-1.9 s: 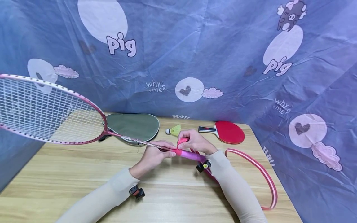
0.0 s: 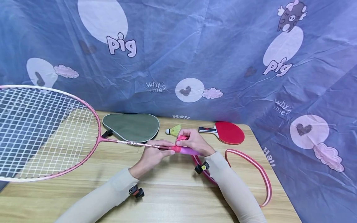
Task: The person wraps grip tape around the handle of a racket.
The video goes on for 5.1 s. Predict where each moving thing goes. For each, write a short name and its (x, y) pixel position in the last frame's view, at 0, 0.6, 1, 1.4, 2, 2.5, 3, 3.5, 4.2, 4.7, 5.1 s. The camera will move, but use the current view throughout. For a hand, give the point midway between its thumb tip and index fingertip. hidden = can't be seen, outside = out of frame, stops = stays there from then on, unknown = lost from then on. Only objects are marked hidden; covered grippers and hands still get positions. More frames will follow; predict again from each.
pink and white badminton racket: (100, 139) (100, 140) (99, 133) (99, 132) (99, 135) (98, 138) (100, 134) (99, 130) (99, 127) (98, 132) (98, 132)

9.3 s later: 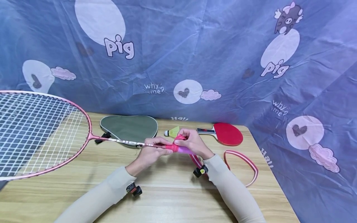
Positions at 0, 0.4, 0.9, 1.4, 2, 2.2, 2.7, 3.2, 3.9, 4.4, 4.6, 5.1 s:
pink and white badminton racket: (91, 136) (92, 137) (92, 139) (101, 113) (92, 119) (92, 118) (96, 114) (102, 112) (120, 116) (130, 120) (129, 124) (125, 124)
pink grip tape strip: (180, 138) (179, 139) (180, 142) (181, 137) (179, 137) (179, 137) (179, 138) (180, 139) (191, 142) (199, 145) stops
left hand: (175, 149) (176, 151) (177, 154) (175, 143) (174, 141) (174, 141) (174, 144) (175, 146) (188, 149) (197, 153) (197, 151) (196, 149)
right hand: (179, 142) (179, 143) (180, 146) (182, 140) (178, 140) (177, 140) (178, 142) (179, 143) (191, 146) (200, 149) stops

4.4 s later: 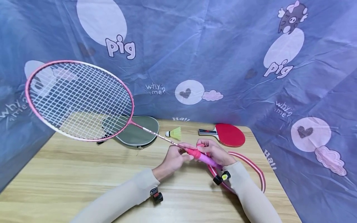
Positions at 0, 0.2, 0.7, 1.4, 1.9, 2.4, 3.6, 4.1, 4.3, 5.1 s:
pink and white badminton racket: (131, 121) (130, 125) (126, 125) (126, 129) (126, 134) (127, 124) (125, 129) (124, 132) (123, 135) (119, 123)

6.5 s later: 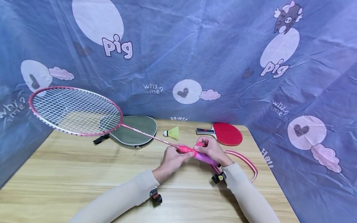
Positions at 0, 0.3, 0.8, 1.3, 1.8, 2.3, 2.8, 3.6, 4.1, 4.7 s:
pink and white badminton racket: (122, 125) (123, 123) (121, 131) (117, 141) (120, 134) (121, 125) (117, 133) (115, 141) (117, 139) (115, 130)
left hand: (196, 154) (196, 156) (198, 157) (199, 159) (199, 155) (201, 150) (200, 154) (199, 159) (199, 160) (199, 148)

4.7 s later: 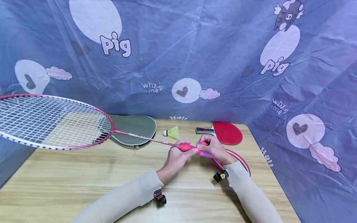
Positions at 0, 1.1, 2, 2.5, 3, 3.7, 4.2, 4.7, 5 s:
pink and white badminton racket: (113, 130) (111, 138) (113, 130) (108, 132) (108, 133) (109, 139) (111, 138) (117, 120) (114, 128)

